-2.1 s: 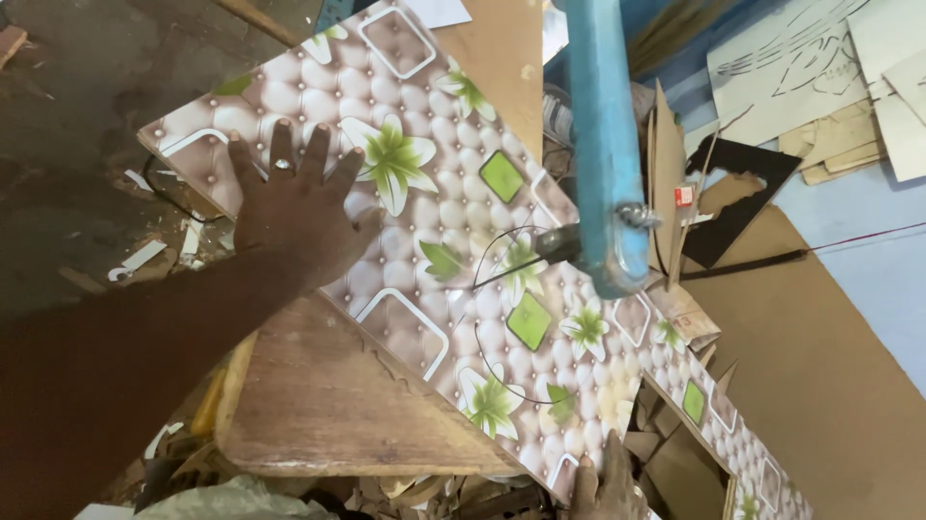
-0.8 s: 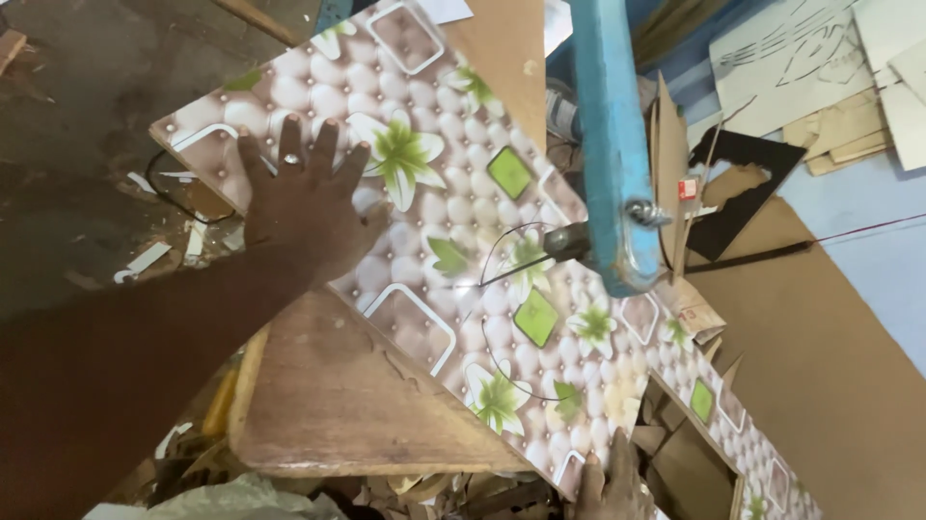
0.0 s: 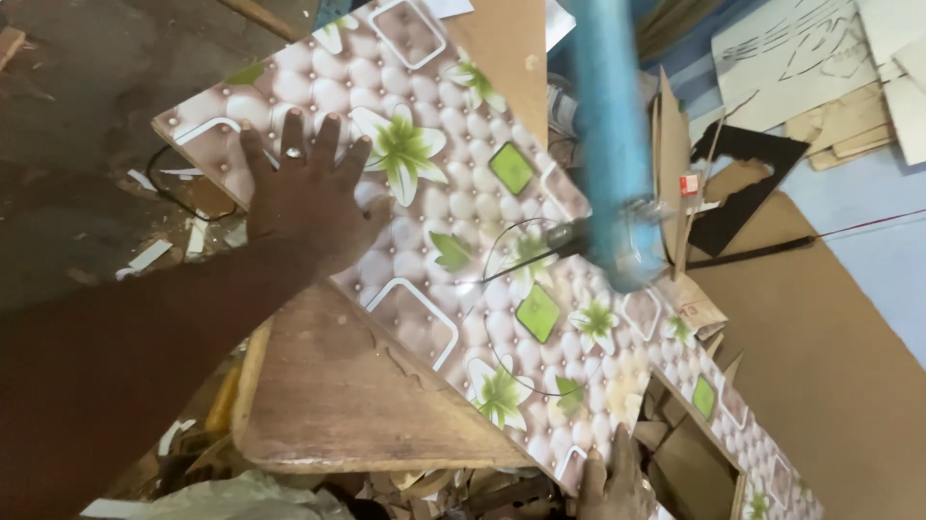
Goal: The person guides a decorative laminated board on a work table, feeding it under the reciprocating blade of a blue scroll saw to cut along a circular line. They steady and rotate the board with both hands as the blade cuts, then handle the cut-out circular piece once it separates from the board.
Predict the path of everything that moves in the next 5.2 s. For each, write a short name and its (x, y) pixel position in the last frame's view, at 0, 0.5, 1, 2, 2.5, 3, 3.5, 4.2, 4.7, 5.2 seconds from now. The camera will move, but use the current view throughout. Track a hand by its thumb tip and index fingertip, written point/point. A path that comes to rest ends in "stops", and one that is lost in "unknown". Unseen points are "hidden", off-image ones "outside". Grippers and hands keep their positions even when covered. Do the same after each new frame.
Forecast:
right hand: (587, 467)/(601, 449) (593, 463)/(619, 433) (597, 454)/(627, 427) stops

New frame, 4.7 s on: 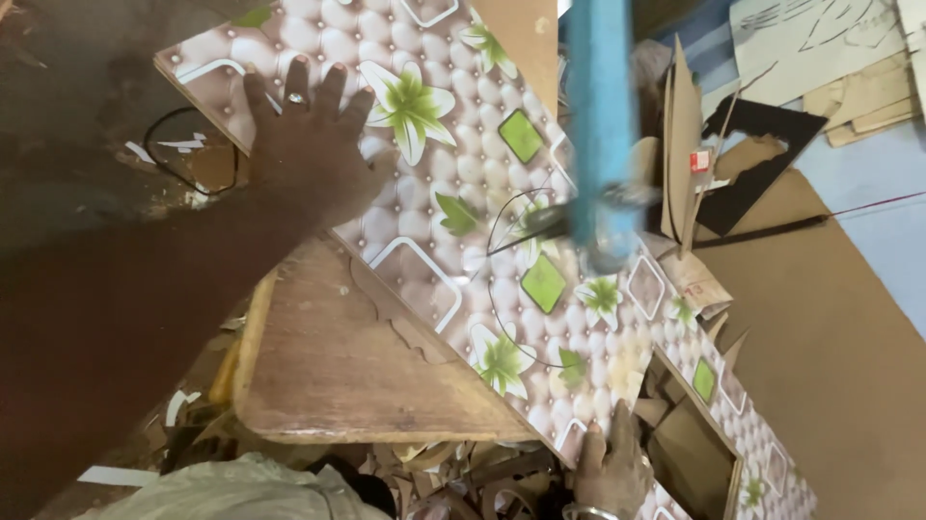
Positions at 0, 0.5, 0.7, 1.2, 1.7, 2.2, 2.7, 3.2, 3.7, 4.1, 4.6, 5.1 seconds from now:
left hand: (394, 157)/(360, 86) (393, 152)/(359, 83) (393, 154)/(359, 81) (395, 149)/(360, 78) (392, 149)/(357, 77) (395, 147)/(359, 74) (393, 144)/(358, 71) (395, 140)/(363, 67) (399, 140)/(362, 65) (398, 137)/(362, 60) stops

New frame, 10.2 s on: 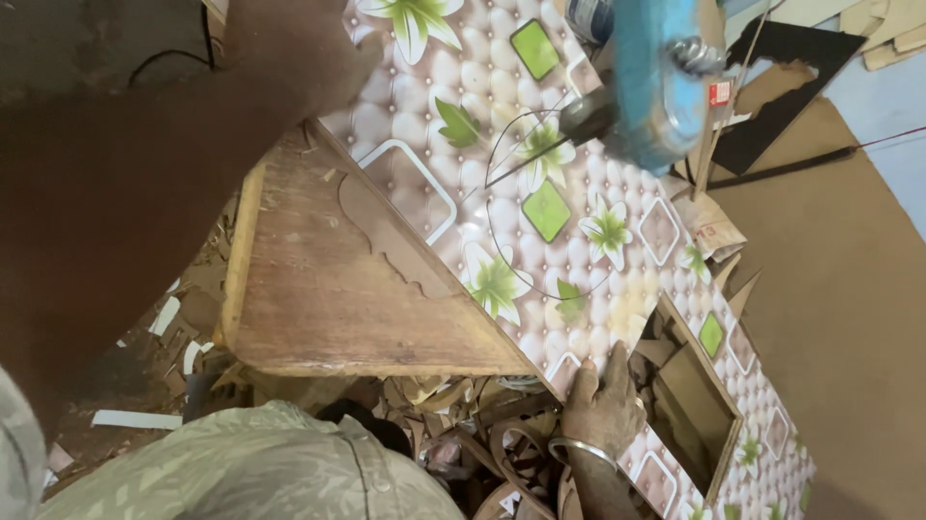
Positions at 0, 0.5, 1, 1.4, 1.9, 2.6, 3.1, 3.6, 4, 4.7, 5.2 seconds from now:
right hand: (587, 365)/(625, 345) (587, 361)/(623, 345) (580, 371)/(620, 352) (574, 380)/(617, 365) (575, 401)/(608, 373) (575, 402)/(609, 376) (575, 406)/(611, 376) stops

